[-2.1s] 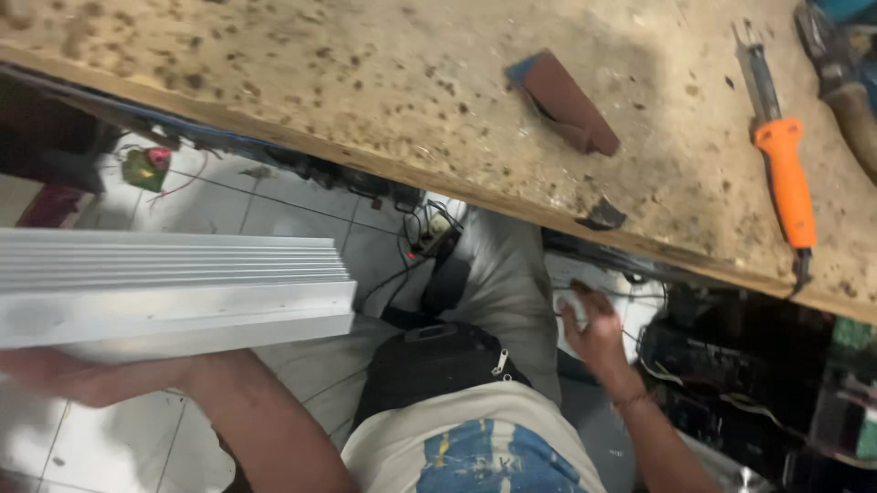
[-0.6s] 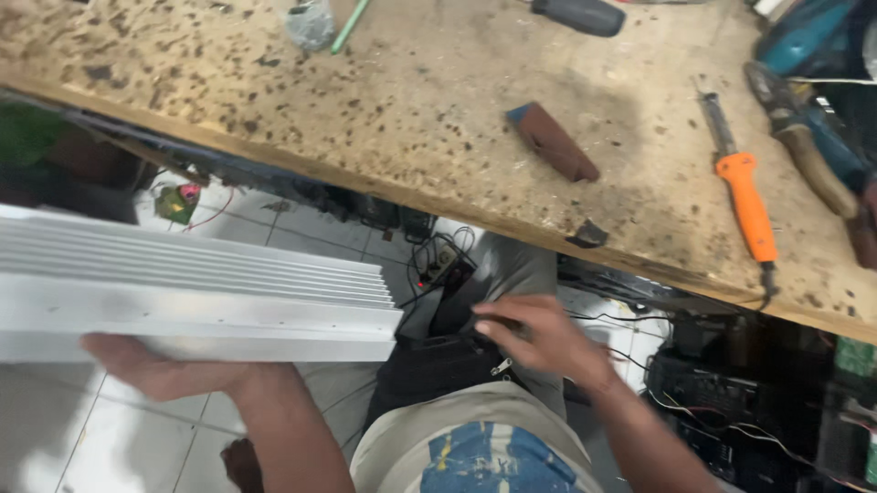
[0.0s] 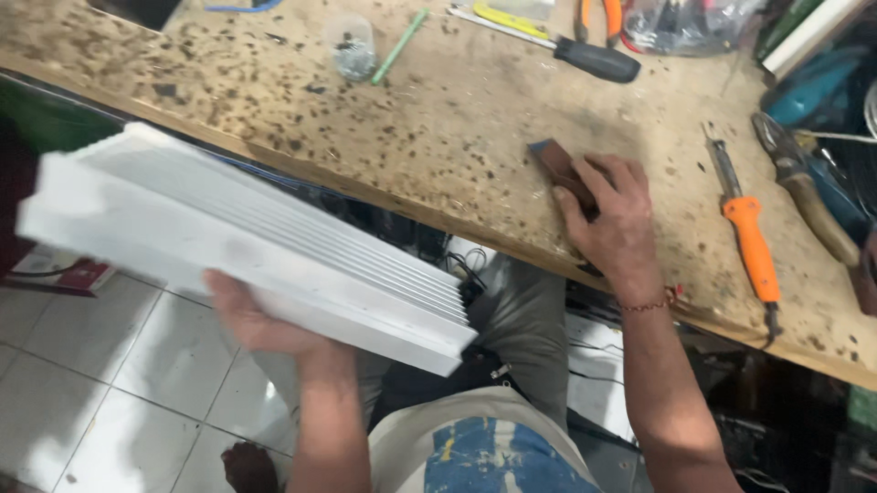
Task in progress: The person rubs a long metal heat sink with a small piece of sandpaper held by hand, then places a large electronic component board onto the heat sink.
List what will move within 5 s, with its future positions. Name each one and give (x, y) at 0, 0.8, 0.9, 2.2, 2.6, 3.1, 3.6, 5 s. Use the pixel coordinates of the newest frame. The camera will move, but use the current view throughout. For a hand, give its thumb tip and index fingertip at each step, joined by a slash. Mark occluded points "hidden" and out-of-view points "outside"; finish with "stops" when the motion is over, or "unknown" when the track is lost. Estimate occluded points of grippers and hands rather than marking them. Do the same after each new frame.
long finned aluminium heat sink: (254, 253) (257, 263) (246, 266) (352, 225) (384, 231) (372, 215) (341, 219) (390, 187)
folded brown sandpaper piece: (562, 173) (578, 164) stops
left hand: (194, 291)/(206, 229) (214, 288)/(243, 231) (195, 293)/(226, 231) (316, 234)/(315, 186) (306, 192)/(339, 160) (318, 207)/(345, 173) (275, 240)/(280, 186) (336, 182)/(367, 151)
right hand: (554, 190)/(574, 165) (574, 178)/(583, 166) (575, 179)/(585, 167) (568, 197)/(584, 171) (594, 183)/(612, 159) (468, 326)/(505, 217) (468, 297)/(494, 217) (503, 270)/(524, 204)

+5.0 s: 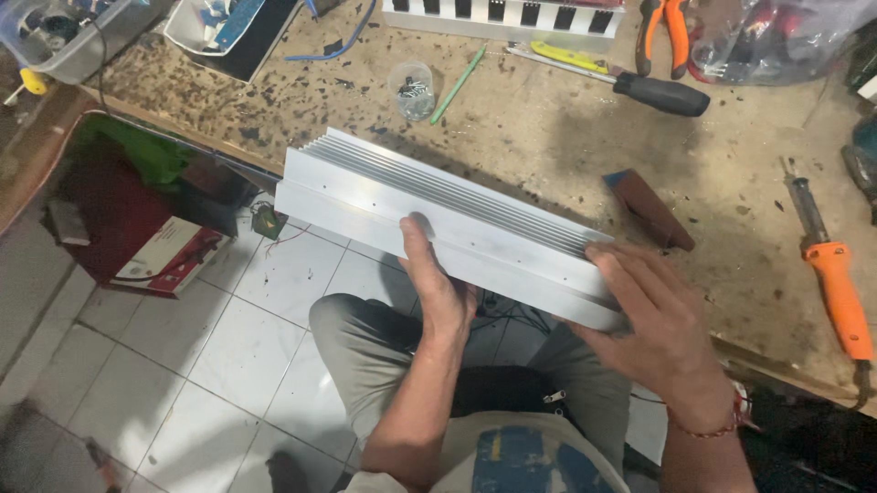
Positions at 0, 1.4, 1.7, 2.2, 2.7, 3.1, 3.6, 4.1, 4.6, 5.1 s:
long finned aluminium heat sink: (455, 233) (480, 238) (480, 238) (451, 249) (417, 261) (401, 261) (438, 243) (448, 240) (460, 238) (466, 230)
folded brown sandpaper piece: (648, 210) (648, 210) (648, 210) (648, 210) (648, 210) (648, 210) (636, 200) (630, 234) (575, 259) (563, 272)
left hand: (406, 229)/(433, 196) (393, 244)/(421, 189) (393, 243)/(418, 189) (376, 240)/(398, 197) (395, 237)/(417, 229) (387, 249)/(401, 229) (378, 218)/(409, 187) (419, 207)/(433, 192) (449, 212)/(455, 193) (449, 193)/(455, 179)
right hand: (564, 316)/(588, 255) (585, 318)/(611, 260) (583, 319)/(607, 262) (545, 340)/(570, 291) (483, 362)/(524, 317) (479, 392)/(507, 312) (616, 205)/(657, 191) (621, 237)/(640, 230) (579, 249)/(552, 247) (572, 257)/(566, 250)

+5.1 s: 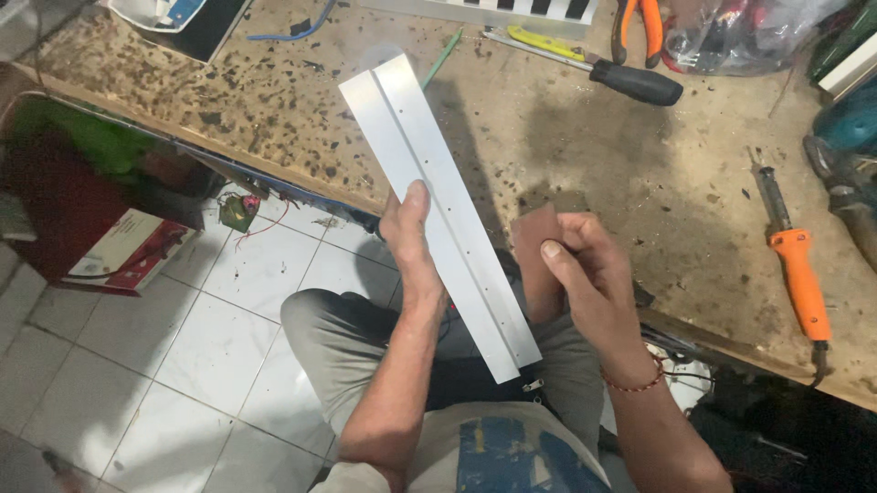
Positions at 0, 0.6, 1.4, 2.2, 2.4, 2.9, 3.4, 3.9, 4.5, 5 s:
folded brown sandpaper piece: (540, 260) (518, 258) (517, 247) (513, 254) (513, 253) (511, 252) (511, 254) (509, 255) (489, 258) (499, 282)
left hand: (423, 180)/(429, 167) (431, 182)/(415, 155) (432, 184)/(413, 154) (415, 181)/(371, 136) (419, 182)/(372, 136) (419, 183)/(372, 135) (420, 185)/(375, 139) (419, 185)/(374, 139) (418, 191)/(369, 140) (414, 196)/(371, 148)
right hand: (549, 245)/(543, 238) (502, 249)/(510, 253) (500, 245)/(514, 250) (492, 252)/(515, 258) (492, 252)/(515, 263) (490, 251)/(517, 262) (490, 252)/(514, 267) (485, 249)/(511, 259) (472, 246)/(505, 279) (476, 272)/(512, 301)

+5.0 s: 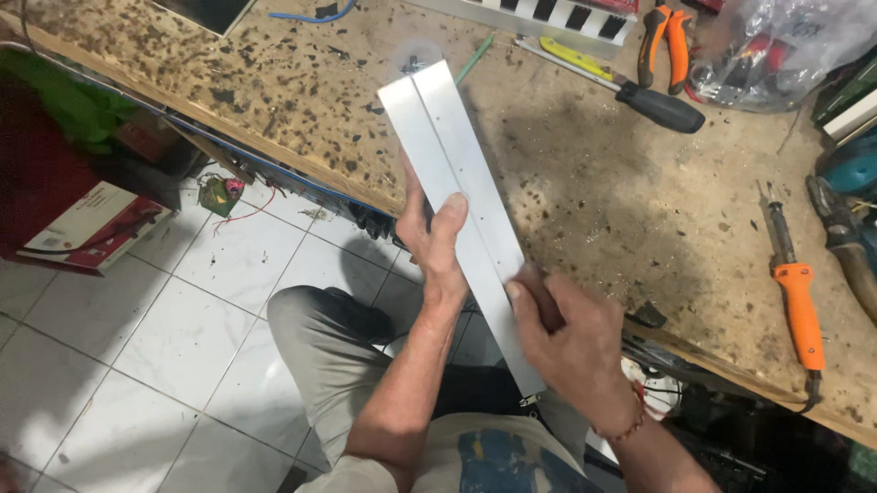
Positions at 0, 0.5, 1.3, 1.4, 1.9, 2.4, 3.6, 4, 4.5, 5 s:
folded brown sandpaper piece: (539, 296) (532, 283) (516, 251) (518, 248) (466, 143) (454, 106) (552, 320) (544, 282) (584, 377) (564, 315)
left hand: (457, 200)/(408, 145) (457, 206)/(408, 144) (459, 208)/(400, 141) (461, 212)/(400, 144) (455, 215)/(400, 147) (459, 219)/(418, 150) (458, 202)/(440, 160) (463, 201)/(432, 153) (457, 195)/(420, 150) (461, 193)/(419, 141)
right hand: (513, 283)/(548, 316) (509, 261)/(530, 297) (492, 225)/(517, 264) (495, 233)/(522, 269) (448, 140)/(475, 176) (431, 110)/(474, 146) (524, 307)/(560, 340) (518, 269)/(545, 308) (556, 365)/(580, 396) (536, 301)/(562, 337)

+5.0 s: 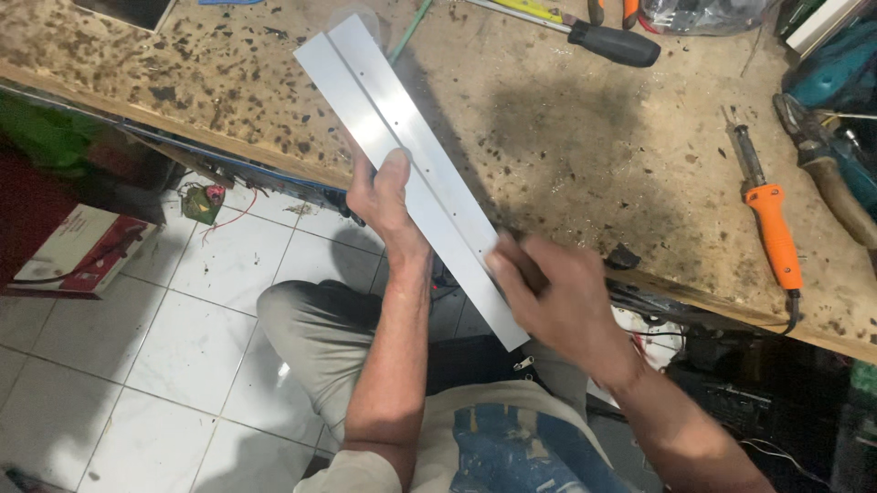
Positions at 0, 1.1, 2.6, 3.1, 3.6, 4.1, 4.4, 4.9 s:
long finned aluminium heat sink: (422, 181) (428, 174) (402, 269) (425, 262) (359, 240) (397, 210) (391, 194) (445, 174)
folded brown sandpaper piece: (521, 263) (513, 234) (616, 173) stops
left hand: (404, 155)/(357, 108) (395, 144)/(348, 107) (355, 294)/(334, 257) (421, 280)/(404, 234) (281, 245)/(285, 190) (315, 249)/(323, 197) (328, 228)/(342, 178) (354, 172)/(397, 130)
right hand: (498, 255)/(527, 287) (487, 229)/(517, 249) (517, 249)/(546, 157) (343, 179)/(370, 61) (704, 313)/(721, 246) (483, 306)/(510, 163) (477, 296)/(500, 156) (513, 259)/(538, 122)

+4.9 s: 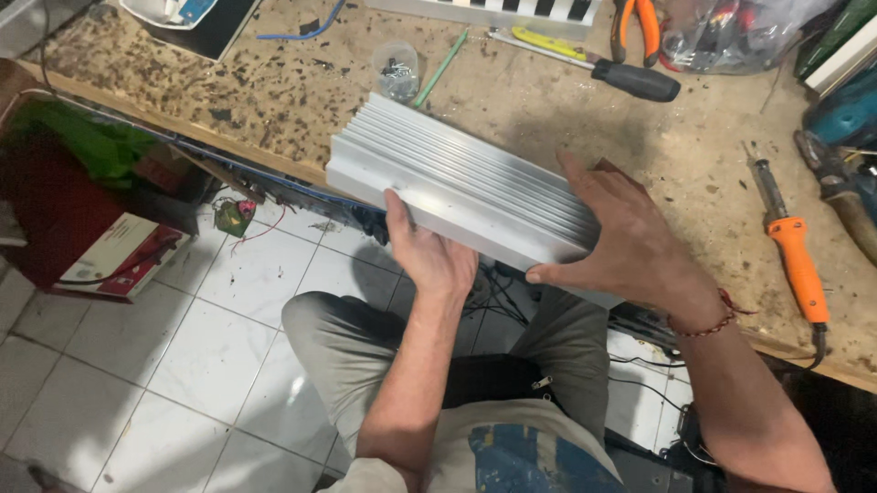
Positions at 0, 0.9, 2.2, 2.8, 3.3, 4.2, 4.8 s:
long finned aluminium heat sink: (473, 199) (450, 243) (467, 257) (476, 254) (462, 248) (406, 254) (421, 284)
left hand: (389, 194)/(430, 157) (417, 208)/(421, 174) (452, 268)/(440, 212) (491, 317)/(418, 221) (500, 312)/(419, 232) (389, 277)/(355, 248) (354, 274)/(397, 235)
right hand: (535, 281)/(561, 153) (505, 330)/(546, 219) (484, 251)/(536, 167) (526, 288)/(551, 216) (492, 257)/(488, 256) (590, 256)/(595, 201) (482, 372)/(495, 264)

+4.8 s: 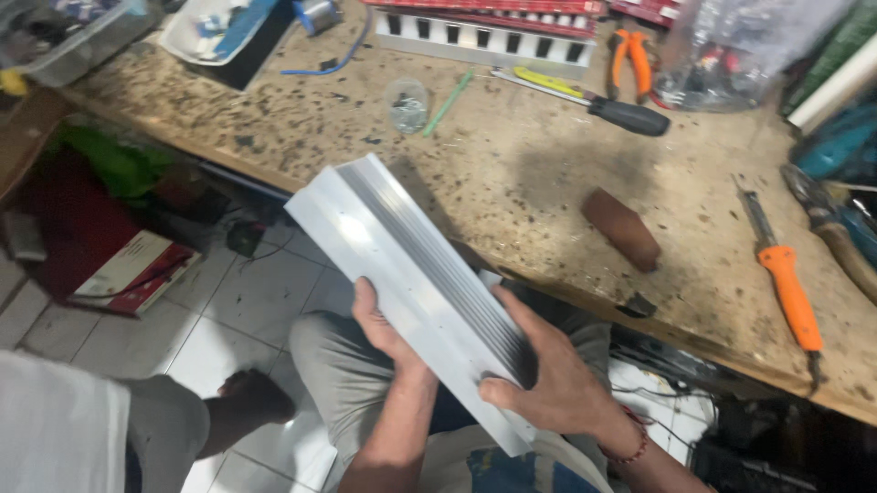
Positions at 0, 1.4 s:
left hand: (362, 287)/(404, 252) (350, 274)/(389, 246)
right hand: (481, 384)/(496, 282) (493, 373)/(512, 275)

